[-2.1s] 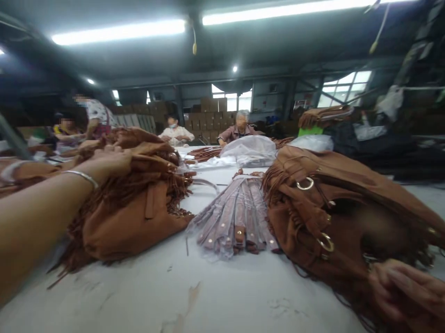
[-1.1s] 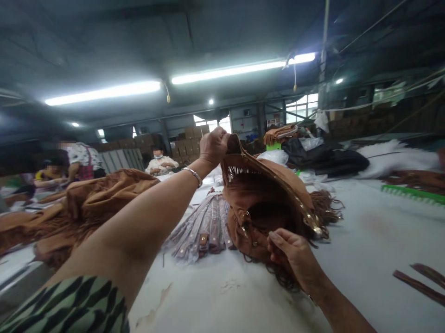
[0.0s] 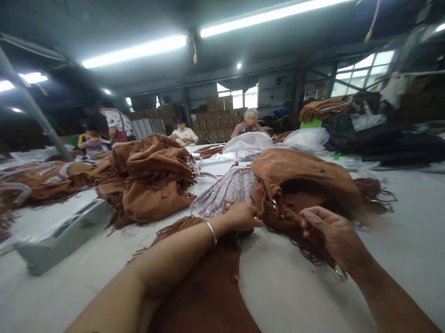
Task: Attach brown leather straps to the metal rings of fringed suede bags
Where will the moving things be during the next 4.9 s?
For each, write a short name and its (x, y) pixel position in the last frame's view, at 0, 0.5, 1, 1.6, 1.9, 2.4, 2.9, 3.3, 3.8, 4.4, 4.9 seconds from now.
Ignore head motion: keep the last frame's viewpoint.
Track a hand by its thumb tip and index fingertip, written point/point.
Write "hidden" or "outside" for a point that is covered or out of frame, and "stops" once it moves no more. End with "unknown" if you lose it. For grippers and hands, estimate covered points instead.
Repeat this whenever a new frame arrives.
brown fringed suede bag: (198, 287) (200, 269) (186, 239) (182, 234) (162, 276) (162, 276) (162, 276) (162, 276) (162, 276) (184, 282) (179, 298)
brown leather strap in plastic sleeve: hidden hidden (221, 187) (215, 155) (243, 181) (231, 233) (237, 234) (246, 244) (246, 268) (323, 278) (324, 279)
left hand: (261, 222)/(254, 221) (245, 223)/(244, 222) (244, 224)/(246, 221) (251, 232)/(245, 222) (235, 203)/(238, 211) (215, 182)/(227, 197) (235, 202)/(241, 223) (246, 217)/(275, 231) (258, 248)/(278, 268) (237, 206)/(239, 208) (241, 225)/(247, 225)
right hand: (302, 212)/(301, 216) (241, 205)/(245, 212) (210, 193)/(212, 192) (207, 152)/(211, 157) (215, 165)/(231, 174) (233, 239)/(242, 255) (229, 234)/(244, 252) (233, 231)/(253, 253) (215, 199)/(220, 209) (252, 228)/(259, 241) (257, 222)/(261, 233)

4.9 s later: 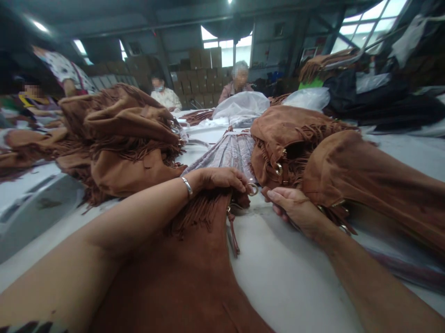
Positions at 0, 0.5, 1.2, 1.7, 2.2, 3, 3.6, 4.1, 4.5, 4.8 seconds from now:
brown fringed suede bag: (181, 273) (179, 301) (180, 284) (181, 293) (181, 278) (182, 283) (186, 276) (180, 289) (180, 284) (177, 286)
brown leather strap in plastic sleeve: (344, 245) (314, 254) (281, 234) (299, 245) (303, 250) (311, 254) (317, 250) (311, 243) (323, 242) (317, 240)
left hand: (247, 195)/(252, 194) (254, 200)/(256, 194) (247, 198)/(249, 192) (254, 212)/(257, 204) (251, 200)/(250, 192) (257, 207)/(258, 196) (252, 214)/(258, 202) (262, 217)/(266, 222) (263, 231)/(267, 214) (259, 228)/(262, 210)
right hand: (265, 190)/(267, 202) (268, 187)/(269, 195) (251, 196)/(258, 197) (253, 203)/(263, 210) (259, 187)/(258, 197) (259, 194)/(263, 207) (264, 199)/(268, 207) (265, 214)/(270, 221) (266, 220)/(270, 222) (262, 217)/(268, 220)

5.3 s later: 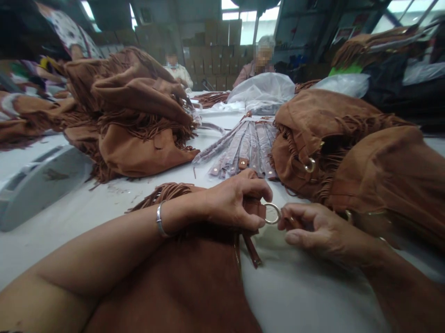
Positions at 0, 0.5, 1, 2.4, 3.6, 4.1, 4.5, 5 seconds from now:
brown fringed suede bag: (184, 277) (187, 273) (188, 272) (187, 280) (191, 271) (194, 270) stops
brown leather strap in plastic sleeve: (330, 242) (324, 239) (327, 248) (313, 246) (313, 249) (310, 257) (313, 256) (309, 256)
left hand: (262, 221)/(269, 203) (256, 217)/(261, 204) (257, 214)/(260, 207) (257, 211)/(256, 206) (260, 207)/(259, 200) (261, 206)/(259, 200) (262, 206)/(262, 194) (263, 208)/(261, 195)
right hand: (283, 235)/(287, 234) (272, 230)/(279, 231) (272, 238)/(275, 241) (265, 231)/(272, 239) (268, 223)/(276, 236) (267, 224)/(274, 236) (265, 221)/(271, 233) (266, 223)/(269, 235)

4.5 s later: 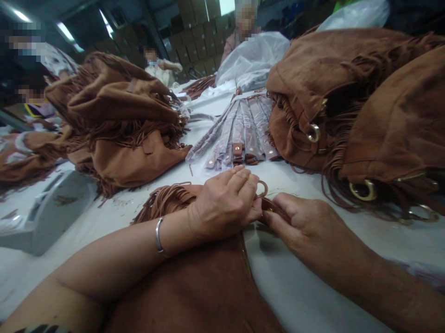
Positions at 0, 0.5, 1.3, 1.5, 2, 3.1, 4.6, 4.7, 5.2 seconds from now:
brown fringed suede bag: (191, 277) (188, 277) (193, 265) (192, 267) (191, 276) (197, 270) (190, 274) stops
brown leather strap in plastic sleeve: (327, 242) (322, 242) (319, 236) (320, 239) (342, 258) (370, 251) (368, 260) (367, 260) (340, 233)
left hand: (257, 194)/(257, 179) (259, 195)/(255, 182) (254, 190)/(250, 175) (254, 192)/(250, 176) (257, 197)/(258, 184) (276, 197)/(268, 185) (267, 203)/(273, 194) (264, 201)/(272, 193) (261, 198)/(263, 193)
right hand: (265, 209)/(274, 222) (267, 212)/(273, 224) (262, 205)/(268, 218) (262, 207)/(268, 220) (261, 187)/(273, 194) (288, 186)/(291, 199) (282, 205)/(297, 224) (281, 205)/(295, 224) (274, 207)/(284, 221)

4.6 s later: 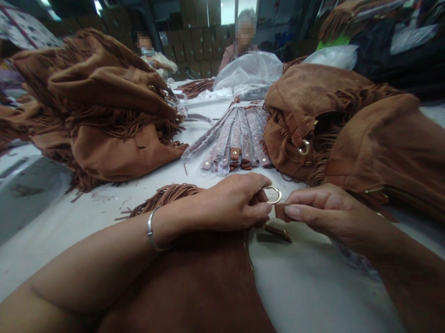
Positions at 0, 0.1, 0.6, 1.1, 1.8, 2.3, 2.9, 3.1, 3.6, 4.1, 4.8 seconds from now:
brown fringed suede bag: (191, 273) (191, 273) (190, 273) (195, 270) (196, 271) (193, 271) (190, 276) (187, 280) (190, 281) (187, 285) (212, 257)
brown leather strap in plastic sleeve: (351, 254) (350, 254) (330, 233) (335, 240) (338, 239) (333, 233) (344, 254) (343, 259) (343, 258) (347, 262) (382, 249)
left hand: (267, 206)/(271, 198) (265, 204)/(270, 197) (262, 201)/(264, 197) (263, 196)/(262, 193) (267, 197)/(264, 192) (268, 210)/(264, 206) (274, 218)/(266, 212) (266, 227)/(278, 223) (270, 232)/(283, 221) (268, 229)/(281, 222) (288, 222)/(277, 213)
right hand: (283, 208)/(292, 226) (283, 208)/(290, 225) (275, 209)/(281, 223) (280, 207)/(276, 214) (280, 204)/(284, 220) (278, 200)/(290, 221) (283, 200)/(296, 220) (282, 207)/(291, 223) (284, 205)/(301, 220) (283, 206)/(297, 221) (284, 190)/(287, 208)

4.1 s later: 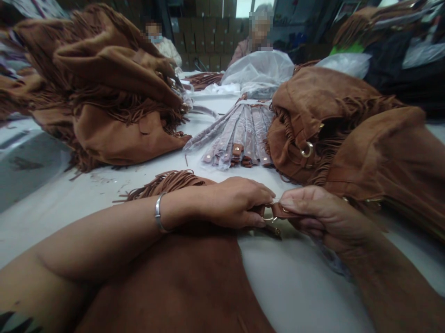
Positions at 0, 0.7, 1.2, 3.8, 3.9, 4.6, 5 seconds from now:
brown fringed suede bag: (181, 268) (207, 245) hidden hidden outside (196, 294) (199, 238)
brown leather strap in plastic sleeve: (335, 259) (369, 251) (383, 262) (391, 235) (395, 230) (366, 232) (368, 224)
left hand: (263, 224)/(277, 218) (283, 219)/(273, 211) unknown
right hand: (281, 202)/(292, 219) (283, 188)/(283, 206) (403, 283)/(393, 264) (335, 309)/(330, 286) (356, 282)/(358, 263) (382, 249)/(373, 258) (420, 183)/(387, 213)

